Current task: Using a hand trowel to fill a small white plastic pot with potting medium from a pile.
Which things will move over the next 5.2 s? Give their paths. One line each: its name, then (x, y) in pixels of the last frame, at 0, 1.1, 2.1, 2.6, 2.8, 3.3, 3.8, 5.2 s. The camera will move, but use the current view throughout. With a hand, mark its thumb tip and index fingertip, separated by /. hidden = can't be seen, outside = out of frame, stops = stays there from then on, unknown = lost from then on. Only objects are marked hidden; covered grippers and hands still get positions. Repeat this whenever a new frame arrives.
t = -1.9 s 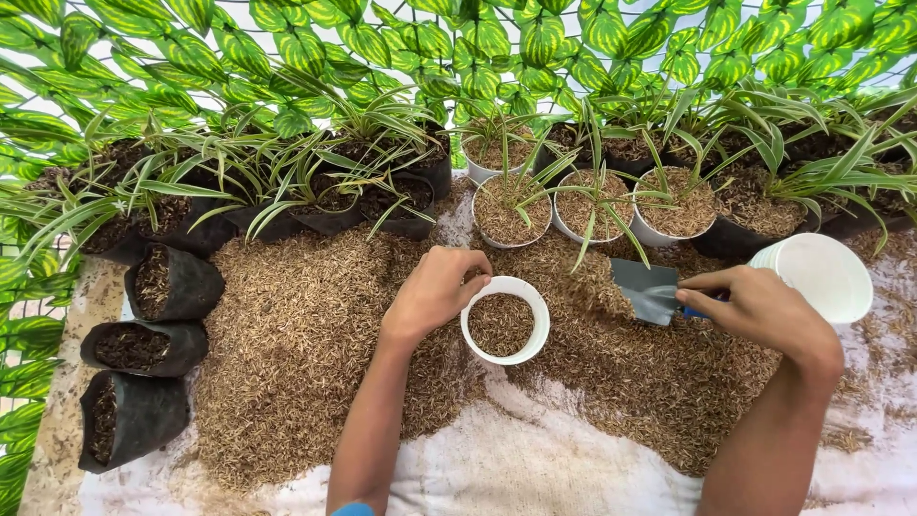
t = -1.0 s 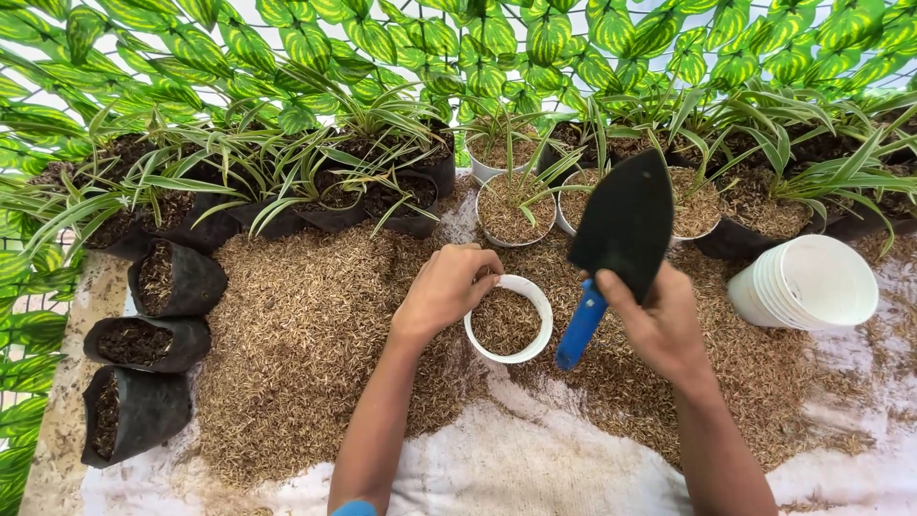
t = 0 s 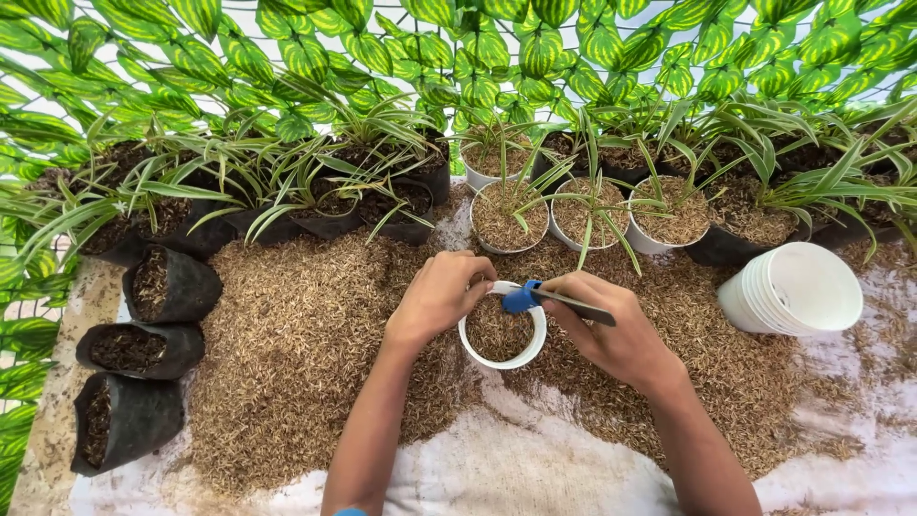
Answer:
hand trowel with blue handle: (552, 301) (538, 326) (702, 295) (660, 263) (673, 290) (645, 293) (649, 288) (571, 283)
right hand: (549, 304)/(543, 306) (540, 322)/(539, 327) (723, 322)/(723, 315) (665, 293)/(666, 271) (689, 312)/(687, 299) (664, 300)/(663, 283) (669, 296)/(667, 292) (566, 289)/(563, 294)

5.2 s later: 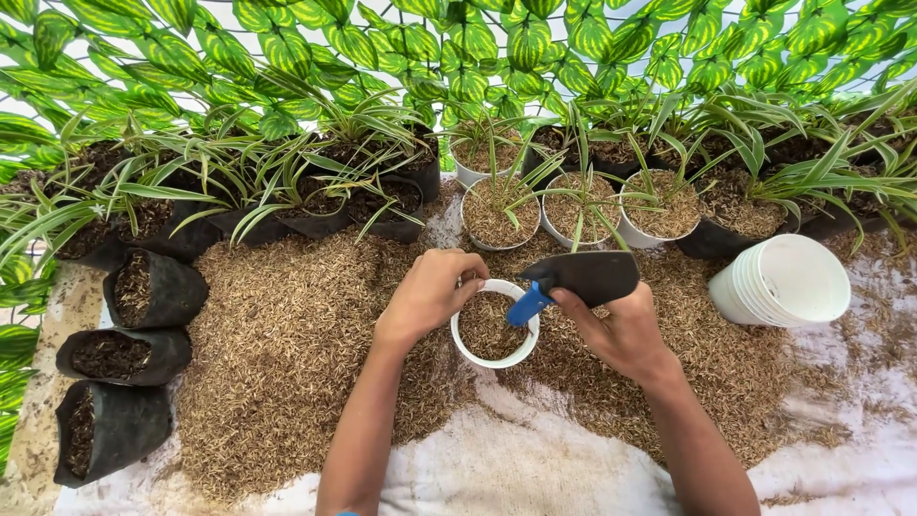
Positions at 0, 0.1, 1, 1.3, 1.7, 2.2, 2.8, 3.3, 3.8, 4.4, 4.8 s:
hand trowel with blue handle: (565, 281) (554, 283) (553, 300) (553, 297) (537, 309) (541, 325) (645, 310) (692, 302) (661, 300) (645, 296) (597, 309)
right hand: (559, 286)/(557, 292) (550, 291)/(548, 294) (549, 304)/(540, 302) (549, 299)/(540, 298) (529, 310)/(517, 306) (535, 330)/(522, 327) (672, 324)/(651, 297) (713, 320)/(715, 306) (687, 313)/(686, 301) (660, 298)/(664, 294) (622, 318)/(626, 303)

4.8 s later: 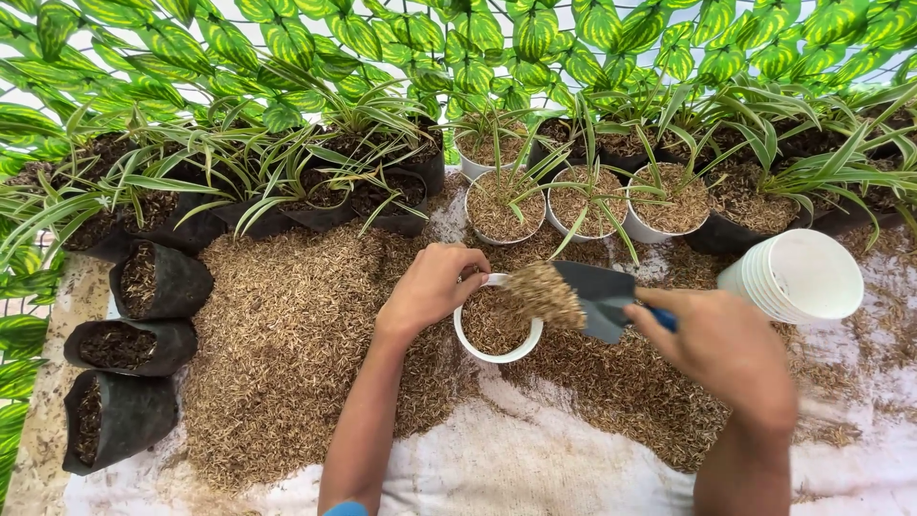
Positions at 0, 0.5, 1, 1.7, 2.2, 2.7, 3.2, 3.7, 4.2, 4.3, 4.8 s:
hand trowel with blue handle: (603, 302) (678, 306) (641, 291) (682, 294) (650, 271) (628, 288) (592, 292) (621, 275) (587, 297) (565, 306) (562, 306)
left hand: (484, 282)/(491, 273) (474, 288)/(487, 277) (476, 290)/(479, 269) (467, 295)/(478, 273) (464, 298)/(480, 276) (470, 292)/(484, 275) (481, 290)/(490, 274) (486, 288)/(495, 284) (487, 288)/(494, 284) (486, 288)/(494, 284) (470, 293)/(479, 291)
right hand: (628, 312)/(632, 297) (713, 309)/(719, 304) (671, 297)/(669, 293) (715, 303)/(725, 295) (673, 282)/(686, 271) (651, 293)/(647, 285) (624, 311)/(633, 284) (594, 274)/(593, 295) (562, 298)/(553, 313) (543, 302)/(541, 312) (543, 304)/(541, 303)

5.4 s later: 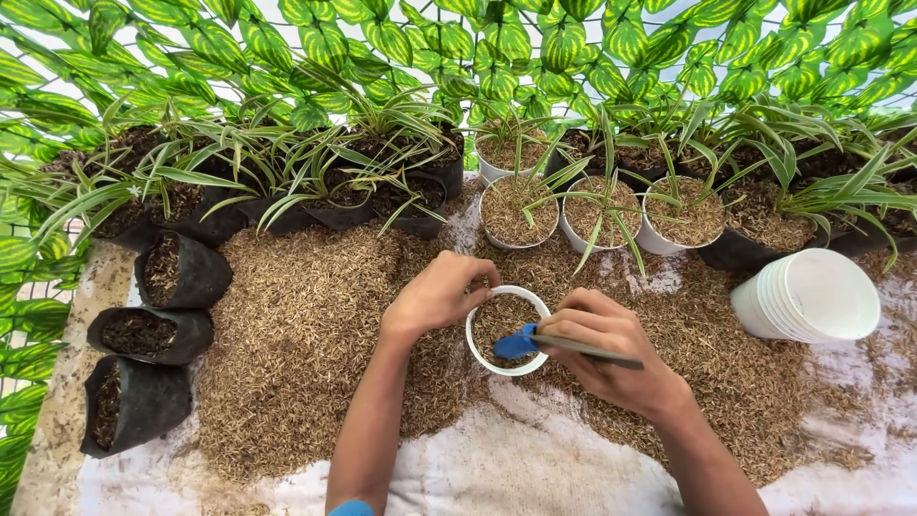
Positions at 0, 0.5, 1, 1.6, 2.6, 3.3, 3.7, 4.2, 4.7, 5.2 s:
hand trowel with blue handle: (559, 344) (569, 343) (580, 313) (588, 336) (639, 295) (614, 285) (622, 298) (537, 288) (580, 297) (554, 370)
small white plastic pot: (510, 330) (511, 330) (510, 327) (509, 325) (493, 327) (487, 329) (475, 323) (443, 313) stops
left hand: (488, 295)/(497, 290) (487, 295)/(495, 290) (489, 299)/(499, 294) (512, 286)/(512, 278) (472, 381)/(511, 282) (458, 381)/(506, 283) (457, 379)/(493, 278) (429, 368)/(461, 261) (431, 379)/(465, 266) (428, 367)/(461, 262)
right hand: (542, 344)/(538, 345) (549, 343)/(541, 346) (562, 310)/(561, 313) (554, 318)/(550, 315) (657, 324)/(657, 312) (633, 313)/(626, 304) (652, 323)/(643, 296) (583, 314)/(561, 283) (616, 322)/(604, 312) (585, 427)/(590, 382)

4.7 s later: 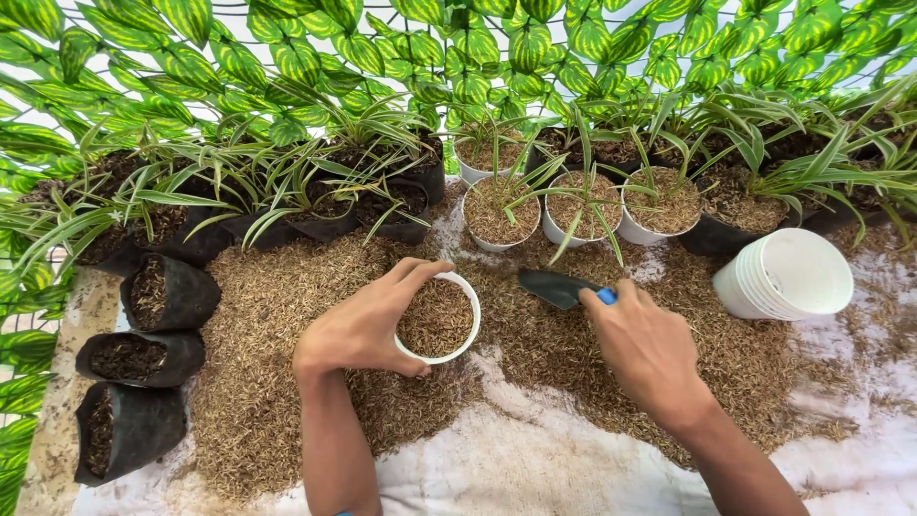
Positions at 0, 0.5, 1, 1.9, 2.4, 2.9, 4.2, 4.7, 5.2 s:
hand trowel with blue handle: (566, 291) (546, 364) (528, 374) (474, 325) (554, 334) (587, 443) (541, 345) (649, 329) (629, 329)
small white plastic pot: (436, 317) (431, 312) (434, 311) (422, 299) (430, 304) (434, 305) (437, 306) (442, 309) (458, 315)
left hand: (423, 381)/(450, 267) (420, 370)/(446, 263) (423, 367)/(450, 264) (422, 357)/(421, 240) (425, 359)/(430, 246) (430, 362)/(437, 247) (434, 363)/(441, 248) (437, 368)/(448, 251) (448, 371)/(470, 263)
right hand: (601, 313)/(590, 305) (579, 418)/(581, 374) (582, 429)/(544, 378) (482, 372)/(477, 323) (558, 384)/(559, 338) (626, 493)/(595, 453) (558, 394)/(558, 350) (653, 383)/(651, 345) (639, 367)/(615, 357)

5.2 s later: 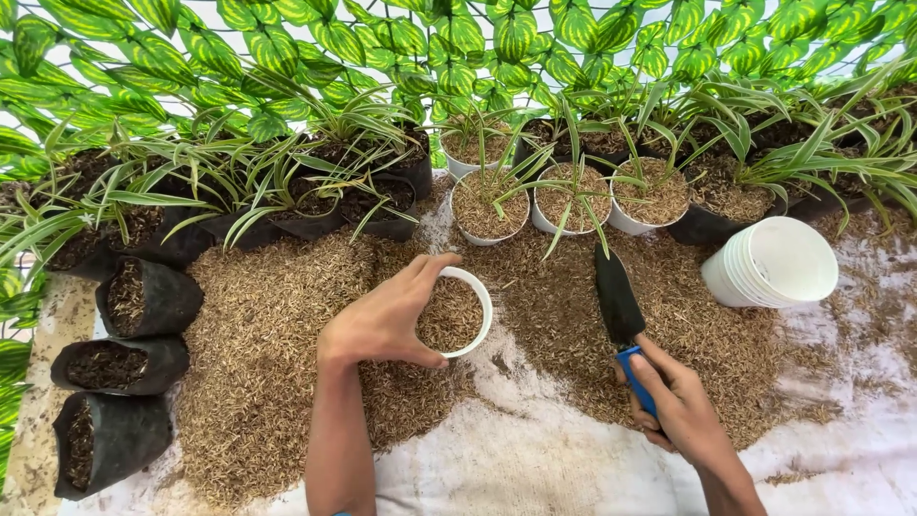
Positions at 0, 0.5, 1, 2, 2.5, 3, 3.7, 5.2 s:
hand trowel with blue handle: (622, 322) (690, 308) (700, 306) (674, 306) (683, 306) (585, 288) (719, 298) (603, 296)
small white plastic pot: (450, 312) (520, 307) (506, 300) (509, 301) (509, 301) (508, 304) (503, 306) (501, 311)
left hand: (441, 370)/(461, 259) (523, 364)/(524, 262) (506, 354)/(509, 254) (514, 358)/(512, 254) (488, 278)/(489, 249) (475, 282)/(489, 266) (476, 285)/(488, 264) (482, 284)/(484, 266)
right hand: (633, 360)/(609, 351) (704, 352)/(728, 322) (754, 347)/(730, 302) (684, 314)/(694, 303) (702, 315)/(711, 300) (606, 297)/(611, 274) (739, 323)/(764, 320) (624, 316)/(638, 284)

